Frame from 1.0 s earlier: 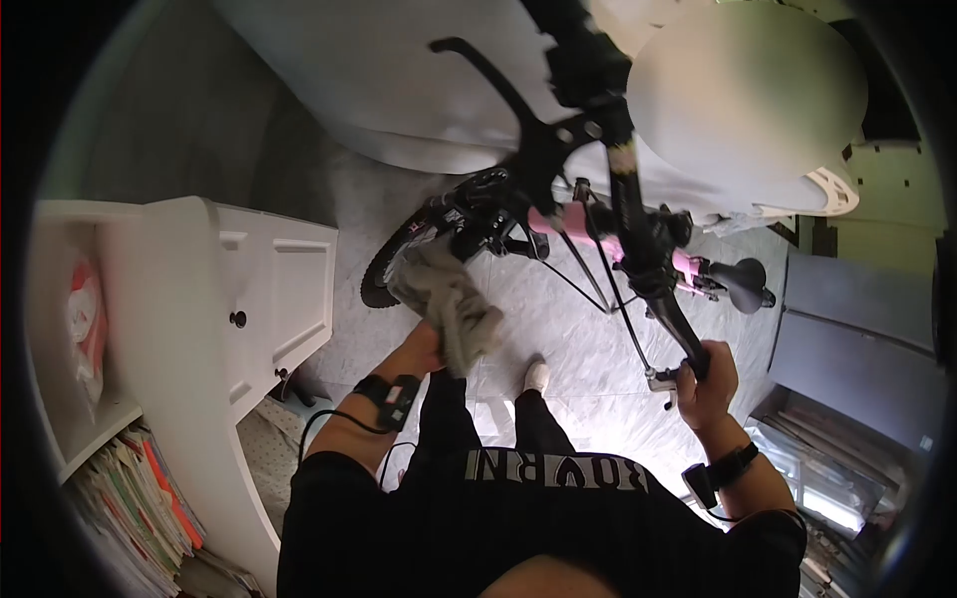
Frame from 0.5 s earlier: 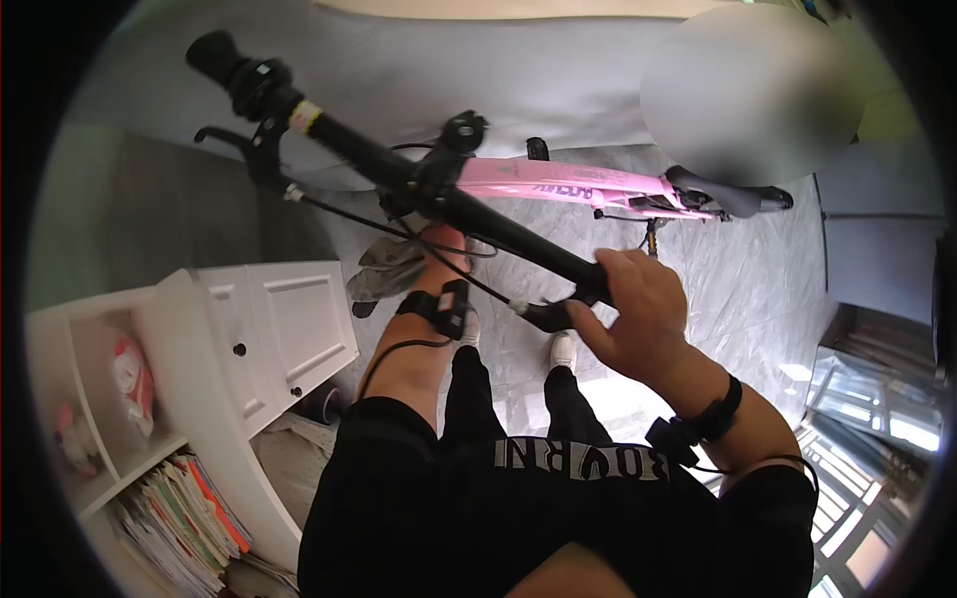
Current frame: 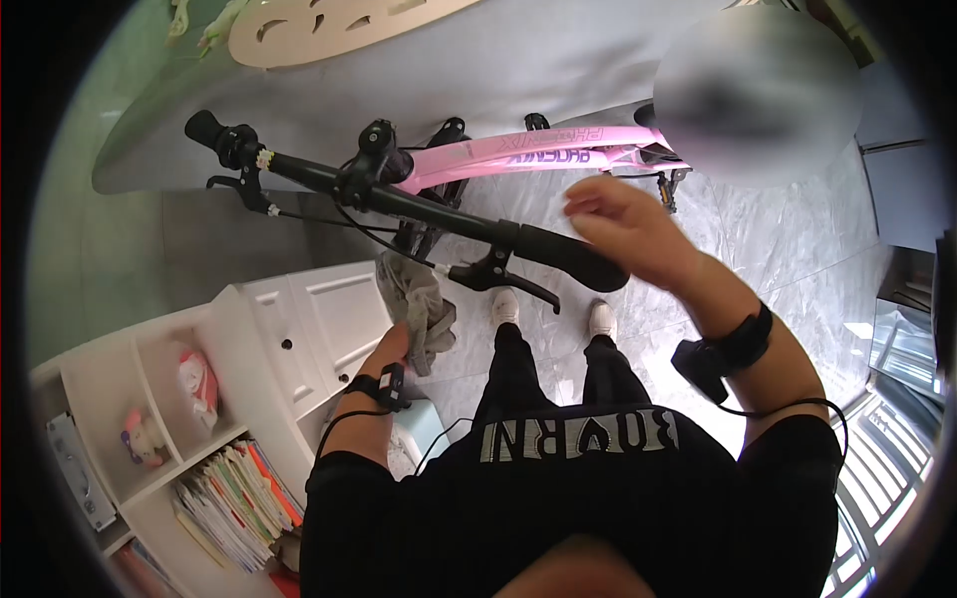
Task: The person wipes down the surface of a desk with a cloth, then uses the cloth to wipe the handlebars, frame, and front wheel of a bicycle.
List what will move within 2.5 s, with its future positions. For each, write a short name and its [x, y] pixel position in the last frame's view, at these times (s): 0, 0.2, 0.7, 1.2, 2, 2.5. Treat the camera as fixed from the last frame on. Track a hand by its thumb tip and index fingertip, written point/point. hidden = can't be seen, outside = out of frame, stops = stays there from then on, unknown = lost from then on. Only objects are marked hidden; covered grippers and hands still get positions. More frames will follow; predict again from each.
gray cleaning cloth: [416, 306] [448, 339] [608, 359] [520, 377] [537, 414] [510, 371]
left hand: [423, 315]/[431, 322] [458, 334]/[476, 343] [579, 397]/[590, 371] [405, 337]/[401, 322] [494, 422]/[496, 414] [477, 373]/[482, 379]
right hand: [578, 226]/[568, 200] [646, 236]/[640, 230] [598, 348]/[578, 351] [508, 374]/[498, 369] [549, 411]/[535, 391] [521, 363]/[513, 352]

